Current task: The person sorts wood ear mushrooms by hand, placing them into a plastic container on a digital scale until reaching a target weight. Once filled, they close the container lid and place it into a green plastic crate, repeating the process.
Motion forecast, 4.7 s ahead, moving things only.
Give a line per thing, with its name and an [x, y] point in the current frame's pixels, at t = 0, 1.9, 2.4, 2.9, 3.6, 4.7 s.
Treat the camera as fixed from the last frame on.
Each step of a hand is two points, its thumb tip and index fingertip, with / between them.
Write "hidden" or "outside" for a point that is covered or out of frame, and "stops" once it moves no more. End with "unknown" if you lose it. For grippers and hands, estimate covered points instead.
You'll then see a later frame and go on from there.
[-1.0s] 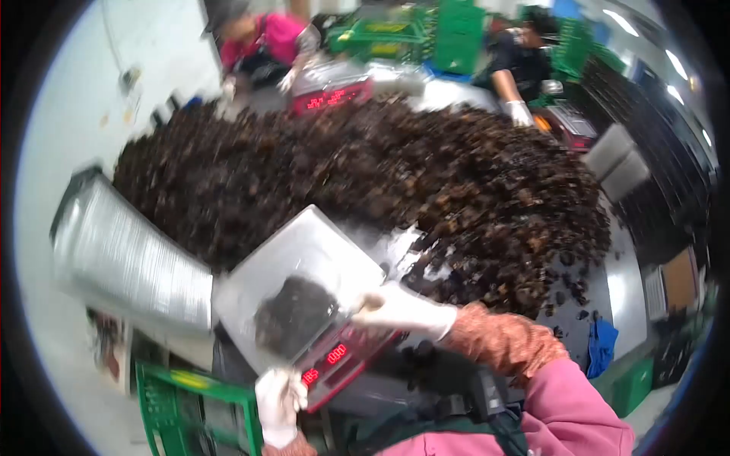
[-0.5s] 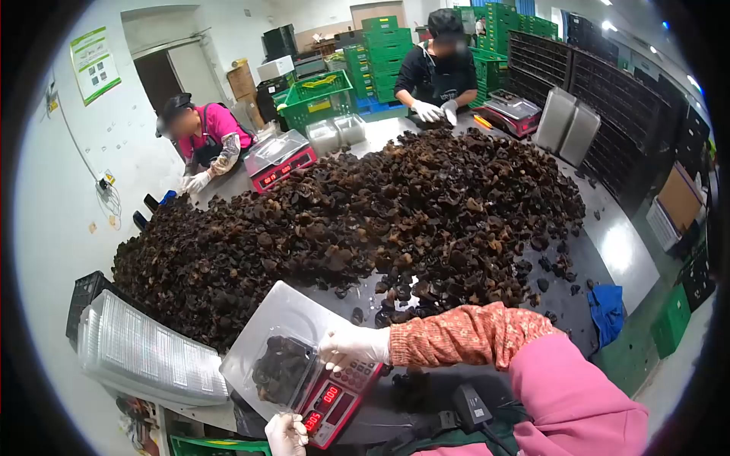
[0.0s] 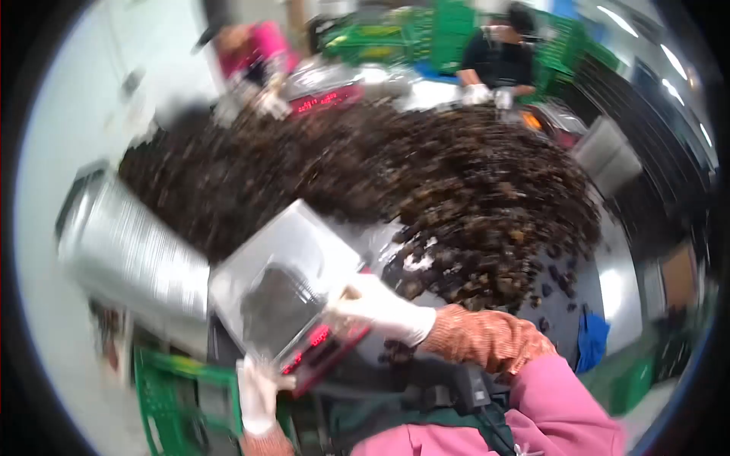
empty clear plastic clamshell container: hidden hidden hidden [88, 224] [166, 192] [276, 279]

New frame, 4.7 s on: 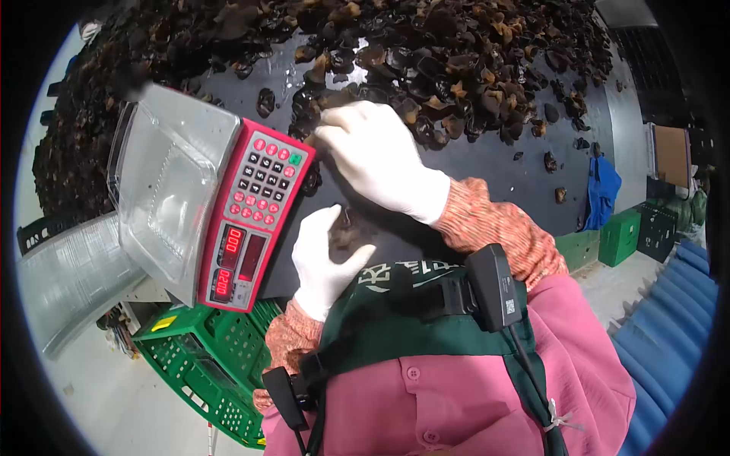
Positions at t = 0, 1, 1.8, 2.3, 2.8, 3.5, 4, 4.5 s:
handful of dark wood ear mushrooms: [344, 233] [370, 229] [370, 229] [370, 229] [370, 229] [394, 210] [385, 213] [394, 212]
left hand: [362, 243]/[338, 208] [339, 229]/[314, 194] [326, 213]/[316, 180] [322, 222]/[307, 183] [344, 200]/[324, 160] [365, 193]/[361, 178] [360, 194]/[353, 179] [365, 151]/[363, 116]
right hand: [338, 148]/[327, 135] [372, 211]/[358, 180] [383, 166]/[380, 133] [331, 128]/[325, 98] [407, 189]/[397, 179] [403, 190]/[401, 179] [381, 159]/[384, 156] [518, 233]/[523, 227]

